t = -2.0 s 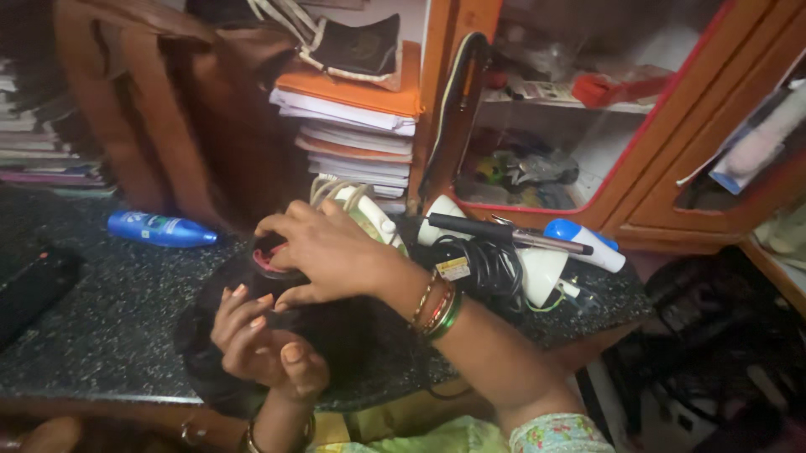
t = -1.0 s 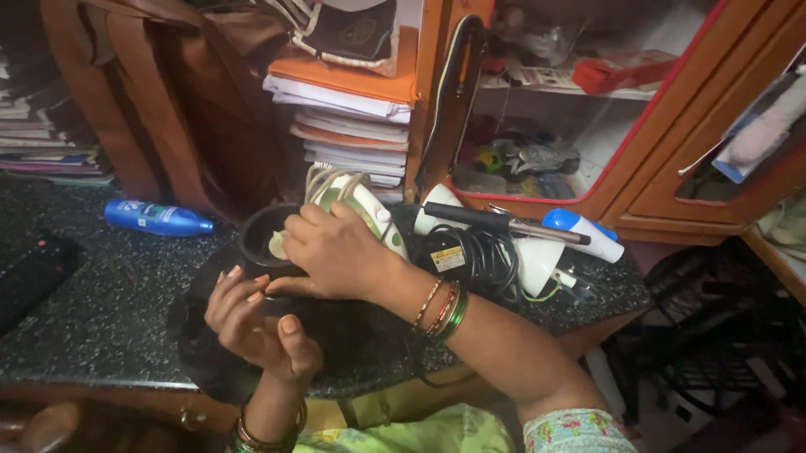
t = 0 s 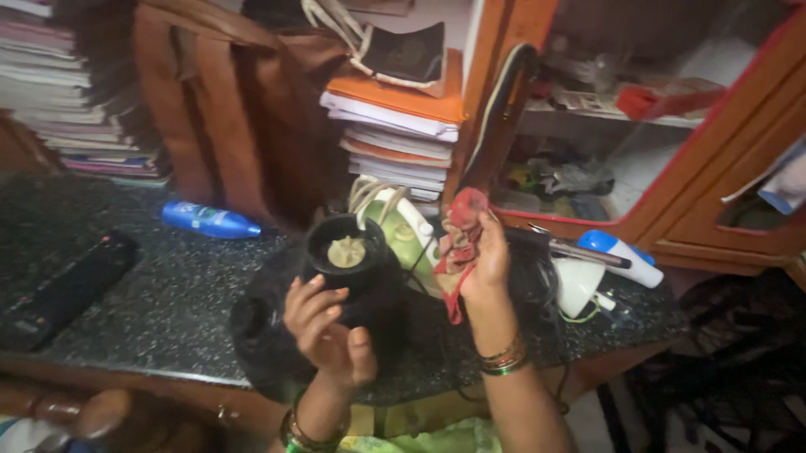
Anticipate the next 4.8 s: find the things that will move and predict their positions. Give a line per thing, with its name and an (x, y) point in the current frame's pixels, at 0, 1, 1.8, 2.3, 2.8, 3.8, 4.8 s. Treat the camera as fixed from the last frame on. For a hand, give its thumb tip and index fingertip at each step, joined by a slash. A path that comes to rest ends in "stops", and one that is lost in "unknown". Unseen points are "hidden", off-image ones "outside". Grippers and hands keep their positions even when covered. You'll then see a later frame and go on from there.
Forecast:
red patterned cloth: (460, 245) (362, 242) (351, 244) (420, 295) (342, 398) outside (354, 346)
left hand: (361, 326)/(334, 309) (359, 312)/(335, 300) (371, 317)/(348, 308) (293, 390)/(275, 388) (340, 424)/(334, 403) outside/(212, 443) (393, 357)/(410, 319)
right hand: (483, 213)/(464, 207) (366, 241)/(367, 236) (374, 225)/(368, 219) (412, 310)/(419, 297) (345, 416)/(343, 402) (361, 375)/(361, 369) (405, 366)/(409, 360)

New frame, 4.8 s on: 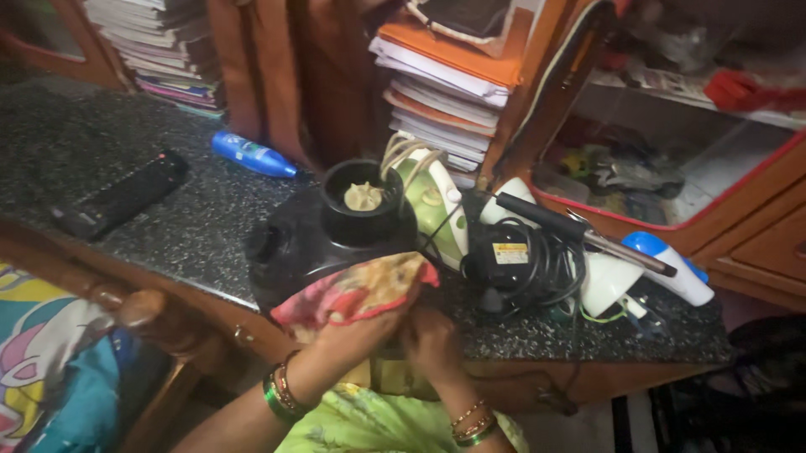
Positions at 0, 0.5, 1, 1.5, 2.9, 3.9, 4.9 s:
red patterned cloth: (355, 292) (283, 323) (272, 315) (239, 292) (435, 336) (408, 327) (414, 336)
left hand: (392, 310)/(415, 277) (329, 317)/(325, 308) (283, 302)/(257, 287) (247, 260)/(249, 240) (339, 274)/(341, 269) (345, 274)/(342, 258) (342, 279)/(339, 260)
right hand: (404, 322)/(409, 317) (398, 322)/(400, 322) (398, 322)/(400, 322) (398, 322)/(399, 323) (453, 272)/(444, 270) (416, 261)/(416, 253) (428, 275)/(428, 271)

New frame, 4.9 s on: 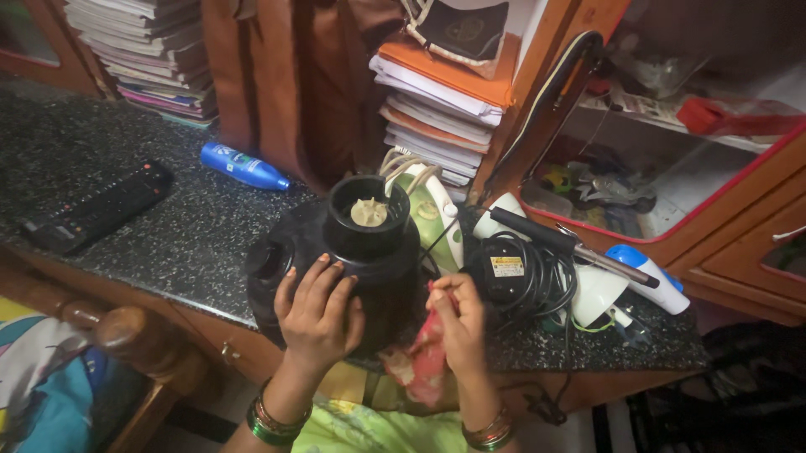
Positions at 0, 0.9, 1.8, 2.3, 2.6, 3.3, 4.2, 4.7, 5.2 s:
red patterned cloth: (422, 352) (361, 389) (370, 339) (369, 325) (392, 332) (410, 340) (410, 343) (407, 348) (412, 302)
left hand: (352, 295)/(350, 276) (276, 352)/(263, 340) (281, 354)/(268, 339) (282, 345)/(254, 329) (293, 341)/(246, 312) (347, 276)/(297, 233) (412, 234)/(404, 213) (348, 248)/(345, 217) (353, 253)/(345, 227)
right hand: (436, 291)/(435, 286) (402, 351)/(393, 343) (352, 360)/(343, 353) (377, 332)/(367, 321) (411, 314)/(412, 298) (425, 320)/(426, 287) (428, 324)/(424, 299) (420, 332)/(414, 324) (419, 280)/(424, 254)

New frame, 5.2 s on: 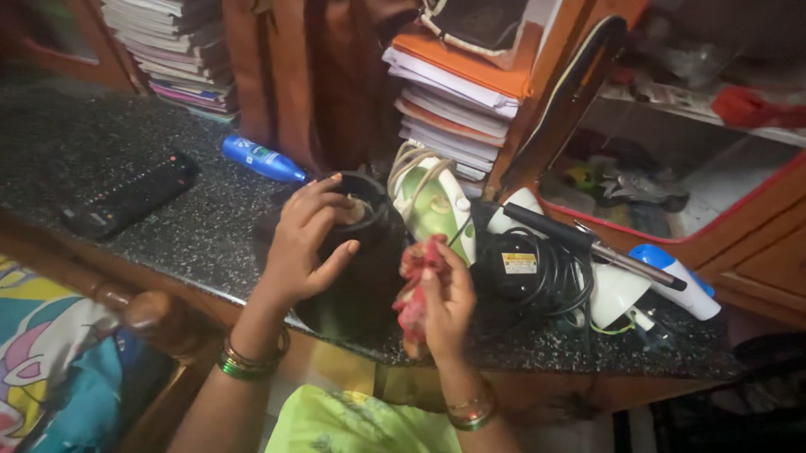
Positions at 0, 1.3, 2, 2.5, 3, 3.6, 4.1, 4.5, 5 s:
red patterned cloth: (418, 296) (417, 300) (399, 283) (403, 317) (377, 288) (339, 266) (377, 307) (356, 295) (350, 298)
left hand: (356, 245)/(349, 219) (318, 192)/(313, 163) (298, 206)/(311, 177) (298, 204)/(311, 178) (298, 203)/(309, 179) (301, 201)/(311, 180) stops
right hand: (426, 274)/(431, 248) (418, 227)/(400, 208) (406, 245)/(401, 232) (411, 269)/(399, 260) (384, 267)/(374, 249) (328, 289)/(314, 272) (384, 277)/(368, 260) (358, 323)/(340, 303) (338, 322)/(330, 304)

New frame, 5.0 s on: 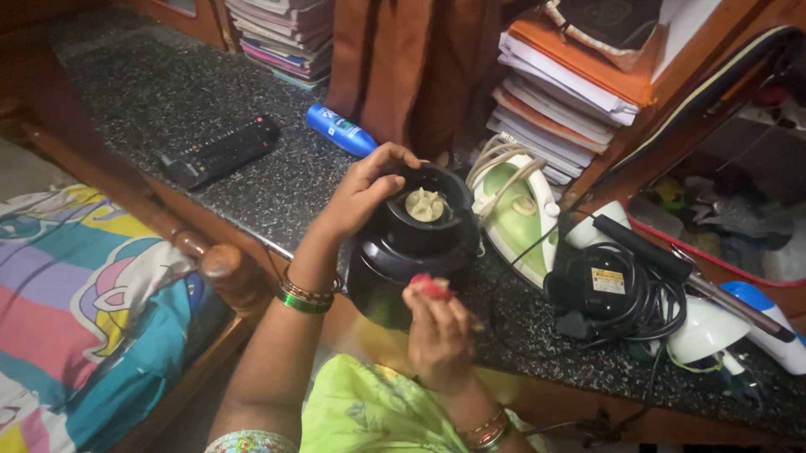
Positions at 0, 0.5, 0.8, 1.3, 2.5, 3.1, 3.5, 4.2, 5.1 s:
red patterned cloth: (431, 289) (409, 289) (368, 309) (388, 299) (474, 269) (384, 260) (464, 293) (477, 262) (462, 320)
right hand: (414, 311)/(411, 293) (400, 321)/(391, 296) (370, 344)/(364, 326) (386, 317)/(374, 288) (492, 276)/(496, 254) (390, 306)/(386, 269) (489, 283)/(485, 267) (476, 236)/(489, 209) (463, 241)/(470, 238)

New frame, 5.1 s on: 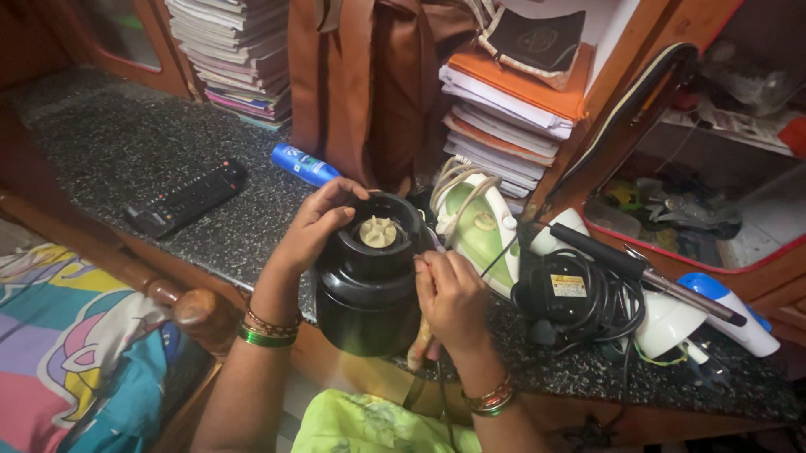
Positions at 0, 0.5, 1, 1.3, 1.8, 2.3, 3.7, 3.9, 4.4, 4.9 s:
red patterned cloth: (423, 337) (423, 302) (430, 334) (420, 340) (440, 337) (418, 195) (483, 307) (469, 301) (427, 233) hidden
right hand: (418, 261)/(424, 257) (423, 245)/(426, 236) (421, 269)/(421, 252) (418, 270)/(418, 257) (469, 261)/(468, 246) (430, 199)/(423, 190) (478, 269)/(494, 257) (477, 253)/(490, 252) (437, 259)/(436, 247) (416, 217)/(403, 205)

